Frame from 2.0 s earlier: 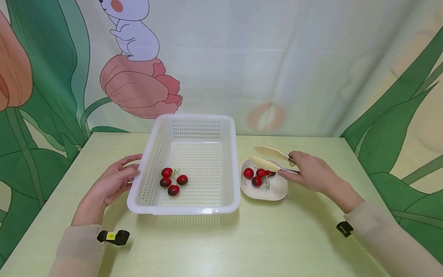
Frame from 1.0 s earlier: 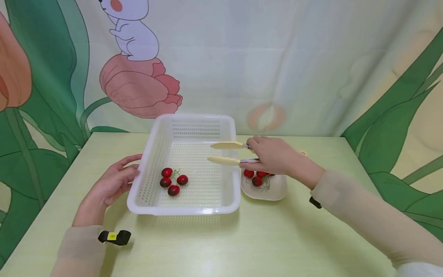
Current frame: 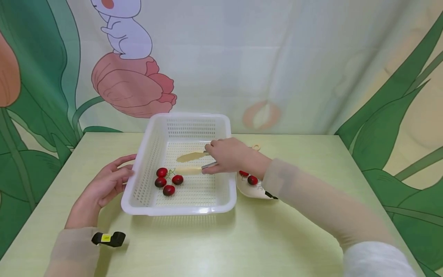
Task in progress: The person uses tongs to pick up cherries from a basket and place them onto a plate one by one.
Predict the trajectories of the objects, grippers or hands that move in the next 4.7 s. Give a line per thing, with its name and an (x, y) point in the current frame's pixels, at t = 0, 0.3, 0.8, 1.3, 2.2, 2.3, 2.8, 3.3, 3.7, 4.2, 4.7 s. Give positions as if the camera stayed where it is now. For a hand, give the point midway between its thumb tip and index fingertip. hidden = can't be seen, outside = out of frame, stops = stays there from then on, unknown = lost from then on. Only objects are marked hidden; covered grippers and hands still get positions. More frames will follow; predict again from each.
cream-tipped metal tongs: (206, 160) (202, 169) (200, 173) (199, 172) (207, 163) (209, 162) (218, 157) (228, 152) (243, 154) (260, 156) (276, 163)
red cherry: (177, 179) (177, 179) (177, 179) (176, 176) (180, 165) (181, 164) (187, 157) (196, 149) (211, 148) (229, 146) (246, 151)
right hand: (204, 160) (202, 166) (199, 170) (199, 170) (206, 162) (207, 162) (217, 160) (225, 155) (237, 157) (252, 160) (265, 166)

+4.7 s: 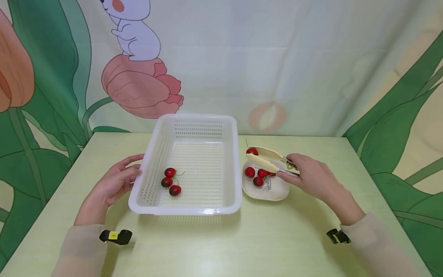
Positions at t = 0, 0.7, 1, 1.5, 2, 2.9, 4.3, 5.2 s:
cream-tipped metal tongs: (282, 164) (280, 181) (279, 186) (279, 180) (279, 160) (238, 158) (206, 176) (198, 184)
red cherry: (252, 152) (250, 173) (250, 182) stops
right hand: (271, 168) (269, 181) (268, 184) (268, 178) (269, 163) (234, 160) (206, 173) (197, 179)

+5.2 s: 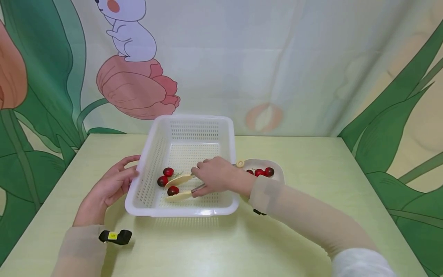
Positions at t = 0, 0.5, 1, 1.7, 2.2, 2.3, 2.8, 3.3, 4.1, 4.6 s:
cream-tipped metal tongs: (195, 185) (193, 185) (196, 183) (202, 174) (211, 165) (214, 163) (230, 156) (249, 155) (277, 163) (277, 171)
red cherry: (173, 191) (171, 191) (174, 188) (177, 176) (185, 165) (187, 163) (203, 154) (222, 150) (252, 154) (255, 163)
right hand: (194, 180) (194, 181) (196, 179) (201, 172) (211, 165) (214, 164) (227, 159) (242, 158) (266, 166) (267, 172)

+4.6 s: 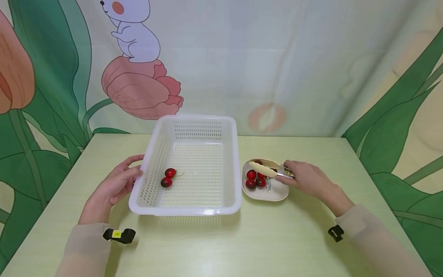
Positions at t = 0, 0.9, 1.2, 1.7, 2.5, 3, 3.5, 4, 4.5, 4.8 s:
cream-tipped metal tongs: (280, 171) (278, 170) (278, 166) (277, 155) (253, 147) (236, 151) (217, 155) (203, 161) (196, 166) (194, 168)
right hand: (269, 172) (269, 170) (268, 167) (265, 157) (246, 152) (233, 155) (215, 156) (203, 161) (197, 165) (194, 167)

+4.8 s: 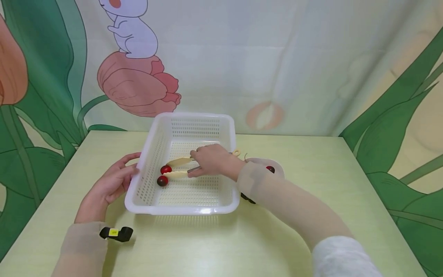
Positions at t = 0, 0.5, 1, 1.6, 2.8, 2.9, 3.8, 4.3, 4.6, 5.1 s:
cream-tipped metal tongs: (192, 166) (191, 166) (194, 160) (202, 155) (235, 150) (240, 150) (276, 162) (285, 175) (287, 179) (290, 181)
red cherry: (166, 170) (165, 168) (167, 162) (171, 156) (201, 145) (207, 144) (245, 154) (253, 172) (255, 177) (257, 187)
right hand: (191, 165) (191, 164) (194, 161) (202, 157) (232, 154) (236, 154) (266, 165) (273, 174) (274, 177) (278, 179)

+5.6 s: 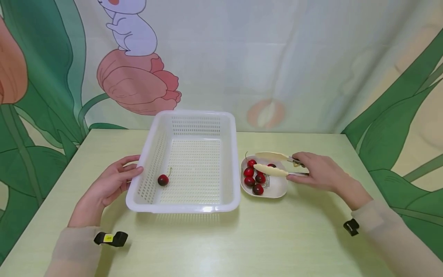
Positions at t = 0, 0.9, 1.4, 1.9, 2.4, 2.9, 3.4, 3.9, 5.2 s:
cream-tipped metal tongs: (290, 166) (266, 146) (246, 144) (225, 152) (210, 159) (198, 170) (193, 171) (188, 175) (204, 158)
dark red cherry: (163, 180) (163, 180) (163, 180) (163, 180) (163, 180) (163, 180) (163, 180) (163, 180) (174, 160)
right hand: (277, 166) (257, 151) (241, 148) (223, 153) (210, 160) (199, 167) (193, 169) (189, 172) (204, 160)

